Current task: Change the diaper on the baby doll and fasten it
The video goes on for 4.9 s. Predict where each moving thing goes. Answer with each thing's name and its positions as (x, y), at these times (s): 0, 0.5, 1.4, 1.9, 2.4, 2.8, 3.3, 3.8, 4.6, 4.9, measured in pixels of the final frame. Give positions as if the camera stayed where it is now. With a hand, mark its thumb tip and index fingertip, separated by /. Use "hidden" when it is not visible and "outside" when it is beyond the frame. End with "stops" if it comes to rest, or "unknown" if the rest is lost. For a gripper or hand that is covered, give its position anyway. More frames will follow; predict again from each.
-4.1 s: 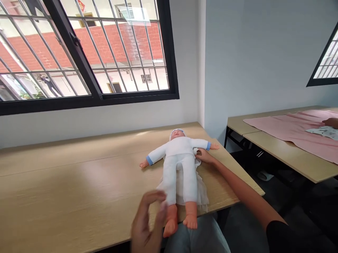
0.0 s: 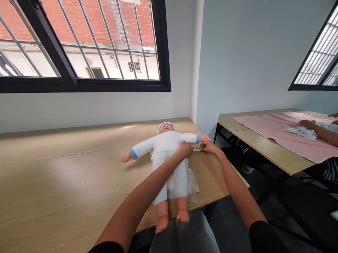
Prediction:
white diaper with colorful print: (172, 176) (173, 176) (173, 175) (171, 174) (174, 172) (176, 170) (172, 170) (168, 172) stops
left hand: (189, 151)/(191, 152) (189, 150)/(190, 151) (188, 150)/(188, 153) (179, 142)/(182, 141) unknown
right hand: (203, 150)/(200, 151) (203, 148)/(199, 149) (204, 148)/(199, 149) (206, 146)/(202, 148) (204, 144)/(201, 145) (203, 144)/(202, 145) (201, 145)/(201, 145) (159, 168)/(157, 164) (161, 151)/(161, 151) (156, 158)/(154, 152)

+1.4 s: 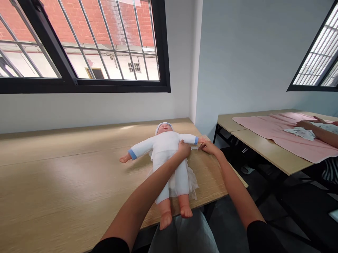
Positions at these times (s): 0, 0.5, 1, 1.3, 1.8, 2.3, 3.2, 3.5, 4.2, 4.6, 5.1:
baby doll in white suit: (167, 152) (167, 152) (167, 152) (167, 152) (167, 152) (166, 153) (174, 151) stops
white diaper with colorful print: (173, 175) (171, 174) (174, 172) (176, 171) (172, 170) (168, 172) (168, 168) (169, 170) stops
left hand: (187, 150)/(188, 153) (179, 142)/(182, 142) unknown
right hand: (203, 149)/(198, 150) (206, 147)/(202, 148) (204, 145)/(200, 145) (202, 144)/(202, 146) (201, 145)/(201, 146) (159, 168)/(157, 165) (161, 151)/(161, 152) (156, 158)/(154, 152) (155, 152)/(156, 150) (153, 154)/(153, 157) (154, 156)/(154, 157)

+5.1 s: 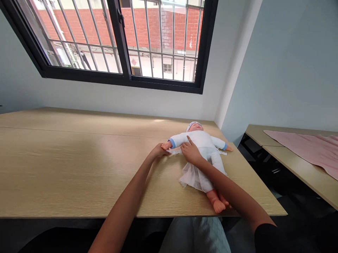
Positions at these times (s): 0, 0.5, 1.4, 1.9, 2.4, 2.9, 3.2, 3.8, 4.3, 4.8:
white diaper with colorful print: (194, 168) (194, 168) (208, 165) (208, 165) (208, 172) (208, 169) (209, 168) (207, 146) (200, 149) (202, 148)
left hand: (170, 154)/(169, 150) (169, 155)/(170, 153) (210, 173)/(197, 158) (208, 176)/(201, 166) (195, 181)/(196, 164) (191, 178)/(197, 164) (193, 172)/(202, 163) (197, 140)/(197, 145) (190, 142)/(188, 144) (192, 138)/(187, 142)
right hand: (184, 150)/(183, 150) (183, 153)/(184, 155) (211, 189)/(207, 181) (209, 194)/(203, 174) (226, 187)/(216, 167) (230, 179)/(223, 170) (228, 178)/(223, 169) (222, 135)/(219, 134) (214, 141)/(213, 141) (214, 143)/(211, 143)

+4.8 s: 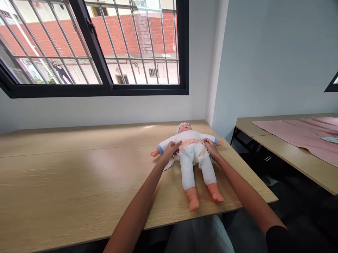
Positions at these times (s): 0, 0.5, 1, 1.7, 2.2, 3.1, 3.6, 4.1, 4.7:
left hand: (181, 142)/(177, 146) (180, 146)/(175, 145) (212, 148)/(211, 151) (214, 154)/(210, 156) (213, 155)/(211, 153) (215, 157)/(211, 157) (212, 154)/(205, 144) (174, 161)/(170, 160) (166, 156)/(162, 160)
right hand: (205, 144)/(202, 143) (204, 142)/(202, 142) (217, 157)/(214, 151) (214, 146)/(215, 143) (211, 141)/(213, 138) (194, 137)/(196, 135) (215, 137)/(215, 138) (212, 139)/(212, 141) (178, 153)/(178, 148)

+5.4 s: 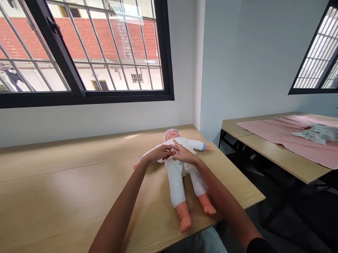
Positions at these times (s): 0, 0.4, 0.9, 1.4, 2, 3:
left hand: (177, 153)/(173, 156) (175, 154)/(172, 153) (173, 155)/(174, 149) (176, 152)/(175, 151) (175, 154)/(172, 154) (177, 156)/(173, 156)
right hand: (170, 157)/(171, 138) (188, 136)/(186, 133) (190, 146)/(188, 144) (188, 148)/(186, 147) (187, 149)/(187, 150) (187, 149)/(187, 152)

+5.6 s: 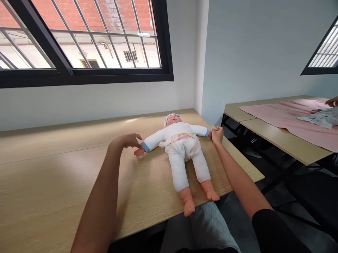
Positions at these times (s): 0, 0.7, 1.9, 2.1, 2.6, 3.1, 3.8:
right hand: (214, 130)/(216, 127) (214, 131)/(216, 128) (214, 122)/(211, 127) (207, 122)/(206, 127) (209, 119)/(202, 126) (203, 122)/(197, 131) (212, 118)/(206, 126)

